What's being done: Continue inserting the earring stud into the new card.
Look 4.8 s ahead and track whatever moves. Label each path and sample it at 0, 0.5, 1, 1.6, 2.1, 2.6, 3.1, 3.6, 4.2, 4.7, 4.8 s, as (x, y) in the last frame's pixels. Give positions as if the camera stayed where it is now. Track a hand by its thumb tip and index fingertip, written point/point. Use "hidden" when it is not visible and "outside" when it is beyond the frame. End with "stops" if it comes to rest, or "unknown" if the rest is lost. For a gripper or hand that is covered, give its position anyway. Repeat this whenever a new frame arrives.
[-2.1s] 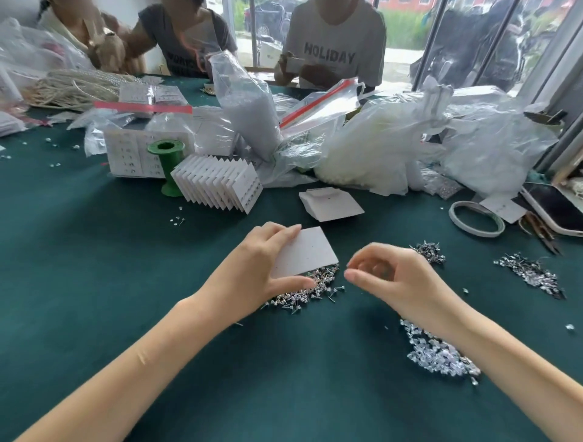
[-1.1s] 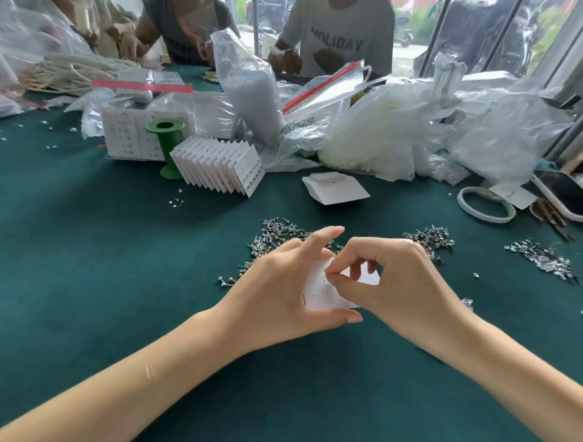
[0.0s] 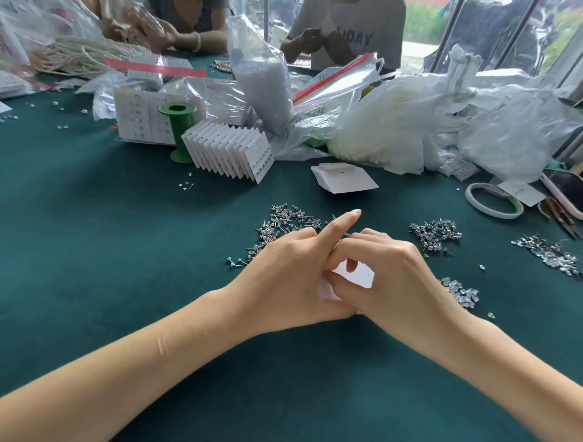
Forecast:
white earring card: (348, 277) (347, 264) (313, 233) (318, 237) (347, 273) (345, 274) (351, 273) (367, 289) (379, 292) (501, 320) (502, 327)
silver earring stud: hidden (314, 262) (287, 234) (291, 237) (318, 269) (319, 271) (320, 268) (334, 278) hidden hidden hidden
silver earring stud: hidden hidden hidden (364, 244) (333, 265) (334, 266) (332, 269) hidden hidden hidden hidden
left hand: (357, 301)/(364, 206) (366, 293)/(352, 192) (330, 258)/(314, 173) (335, 261)/(318, 177) (368, 300)/(359, 194) (368, 303)/(360, 197) (373, 303)/(359, 185) (381, 322)/(378, 194) (391, 319)/(404, 207) (407, 279)/(404, 281) (417, 281)/(415, 280)
right hand: (334, 278)/(330, 279) (362, 234)/(355, 234) (354, 256)/(352, 251) (366, 245)/(368, 247) (339, 269)/(343, 270) (345, 269)/(349, 272) (345, 250)/(340, 239) (338, 272)/(325, 245) (333, 275)/(353, 268) (472, 304)/(517, 318) (477, 313)/(523, 321)

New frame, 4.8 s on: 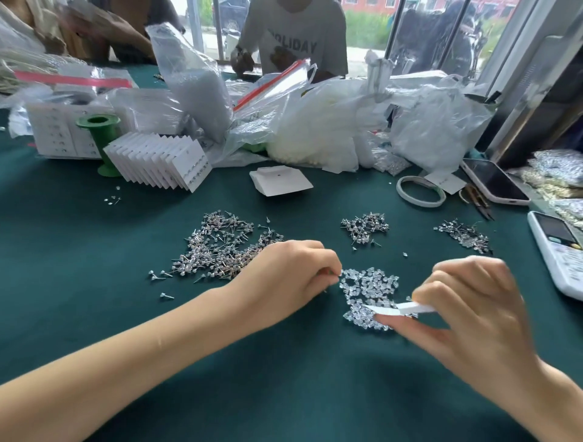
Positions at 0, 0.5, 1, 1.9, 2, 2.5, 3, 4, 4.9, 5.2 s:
white earring card: (403, 309) (397, 310) (377, 320) (372, 326) (371, 327) (371, 327) (372, 325) (369, 330) (366, 332) (366, 333)
clear earring back: hidden (345, 284) (346, 280) (356, 315) stops
left hand: (337, 274)/(338, 273) (344, 284)/(345, 287) (342, 287)/(348, 282) (352, 319)/(357, 314) (351, 317)/(357, 312) (348, 321)/(357, 315) (349, 318)/(359, 316) (350, 318)/(364, 313) (351, 322)/(363, 315) (350, 324)/(362, 318)
right hand: (380, 299)/(421, 300) (369, 303)/(421, 295) (352, 310)/(398, 300) (350, 313)/(390, 306) (351, 314)/(390, 306) (352, 313)/(389, 308) (354, 313)/(391, 306) (352, 313)/(388, 309) (356, 314)/(385, 313) (351, 316)/(383, 313)

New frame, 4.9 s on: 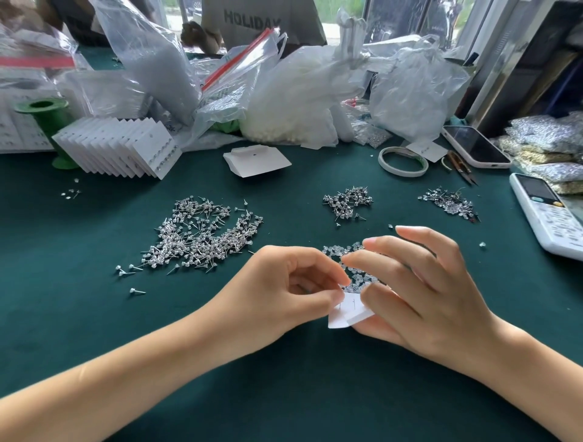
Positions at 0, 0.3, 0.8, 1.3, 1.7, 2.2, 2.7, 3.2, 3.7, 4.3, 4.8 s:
white earring card: (354, 308) (354, 309) (354, 309) (352, 310) (358, 300) (370, 297) (368, 294) stops
clear earring back: hidden hidden hidden hidden hidden hidden (331, 249) (360, 276) (357, 277) stops
left hand: (339, 299)/(350, 291) (338, 301)/(349, 294) (338, 302)/(349, 295) (337, 306)/(352, 303) (338, 298)/(353, 289) (311, 241)/(316, 238) (331, 250)/(327, 251) (357, 273)/(359, 279) stops
right hand: (343, 290)/(373, 286) (338, 293)/(371, 286) (341, 296)/(367, 288) (350, 290)/(367, 294) (348, 284)/(368, 286) (352, 288)/(383, 275) (352, 288)/(384, 273) (339, 290)/(379, 274) (337, 287)/(379, 273) stops

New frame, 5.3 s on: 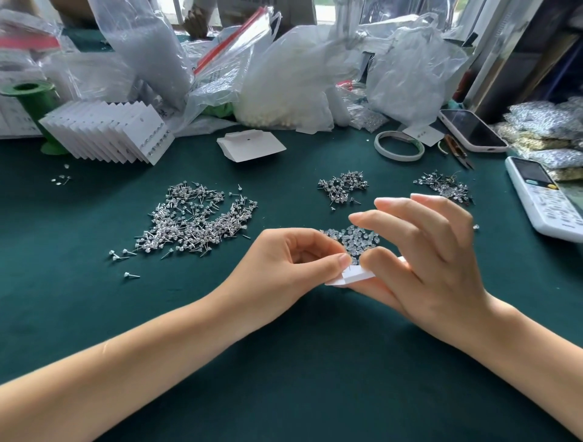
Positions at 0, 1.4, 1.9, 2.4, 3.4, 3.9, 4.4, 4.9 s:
white earring card: (359, 272) (357, 281) (354, 287) (368, 259) (285, 184) (197, 183) (199, 190) (201, 191)
silver earring stud: hidden hidden hidden hidden (251, 186) (168, 189) (170, 195) (172, 199)
silver earring stud: hidden hidden hidden hidden (266, 184) (179, 186) (180, 192) (183, 196)
left hand: (349, 260)/(351, 266) (349, 271)/(350, 278) (348, 276)/(347, 288) (309, 257)/(338, 249) (284, 214)/(278, 137) (201, 214)/(182, 147) (204, 218)/(186, 154) (209, 218)/(191, 157)
right hand: (332, 260)/(371, 253) (332, 267)/(368, 262) (340, 263)/(363, 265) (341, 251)/(382, 240) (303, 186)/(307, 189) (246, 218)/(253, 218) (250, 225)/(249, 226) (234, 225)/(242, 222)

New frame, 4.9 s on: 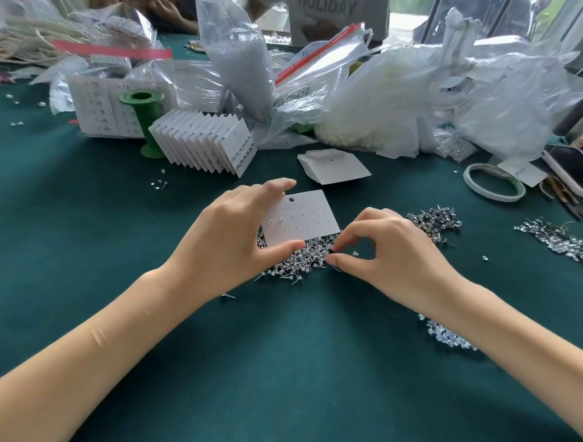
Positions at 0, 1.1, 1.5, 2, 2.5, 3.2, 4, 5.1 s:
white earring card: (299, 218) (302, 223) (326, 249) (330, 252) (302, 223) (295, 219) (308, 236) (323, 250)
silver earring stud: (270, 222) (273, 226) (295, 248) (299, 252) (274, 228) (267, 225) (280, 240) (292, 249)
silver earring stud: (281, 221) (285, 224) (308, 246) (312, 250) (285, 224) (279, 222) (291, 236) (305, 248)
silver earring stud: hidden (347, 260) (331, 228) (322, 245) (298, 223) (290, 220) (303, 235) (319, 248)
silver earring stud: hidden hidden hidden hidden hidden (314, 273) (328, 233) (332, 245)
left hand: (303, 246)/(293, 182) (307, 251)/(296, 189) (332, 278)/(326, 201) (333, 285)/(333, 194) (314, 255)/(300, 168) (303, 246)/(290, 165) (316, 262)/(309, 180) (327, 278)/(328, 189)
right hand: (325, 255)/(330, 251) (342, 267)/(344, 263) (332, 233)/(337, 235) (326, 251)/(323, 247) (339, 234)/(348, 241) (318, 275)/(319, 274) (330, 240)/(334, 244) (332, 251)/(332, 249)

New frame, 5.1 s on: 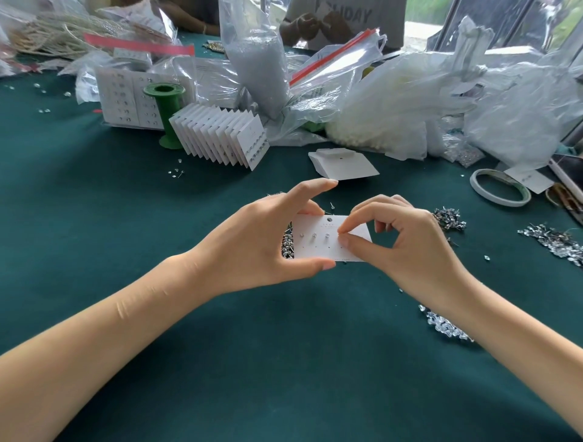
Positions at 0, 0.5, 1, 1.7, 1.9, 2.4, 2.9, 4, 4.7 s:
white earring card: (331, 239) (334, 227) (343, 241) (375, 208) (452, 212) (546, 261) (532, 290) (443, 352) (447, 356)
silver earring stud: (302, 236) (300, 228) (308, 238) (384, 216) (409, 208) (493, 248) (467, 281) hidden hidden
silver earring stud: (313, 236) (314, 227) (322, 239) (399, 218) (424, 211) (512, 253) (487, 286) hidden hidden
clear earring back: hidden hidden hidden hidden hidden hidden (410, 264) (460, 322) (459, 328)
left hand: (333, 265)/(338, 181) (337, 256)/(334, 165) (345, 273)/(347, 179) (347, 246)/(332, 146) (336, 225)/(342, 206) (428, 309)/(430, 302) (403, 270)/(410, 265) (467, 328)/(469, 320) (457, 334)/(461, 330)
right hand: (339, 241)/(339, 238) (360, 209)/(364, 199) (341, 234)/(323, 238) (371, 210)/(366, 197) (442, 208)/(450, 203) (546, 264)/(536, 247) (500, 290)/(508, 295) (458, 319)/(448, 325) (466, 323)/(444, 328)

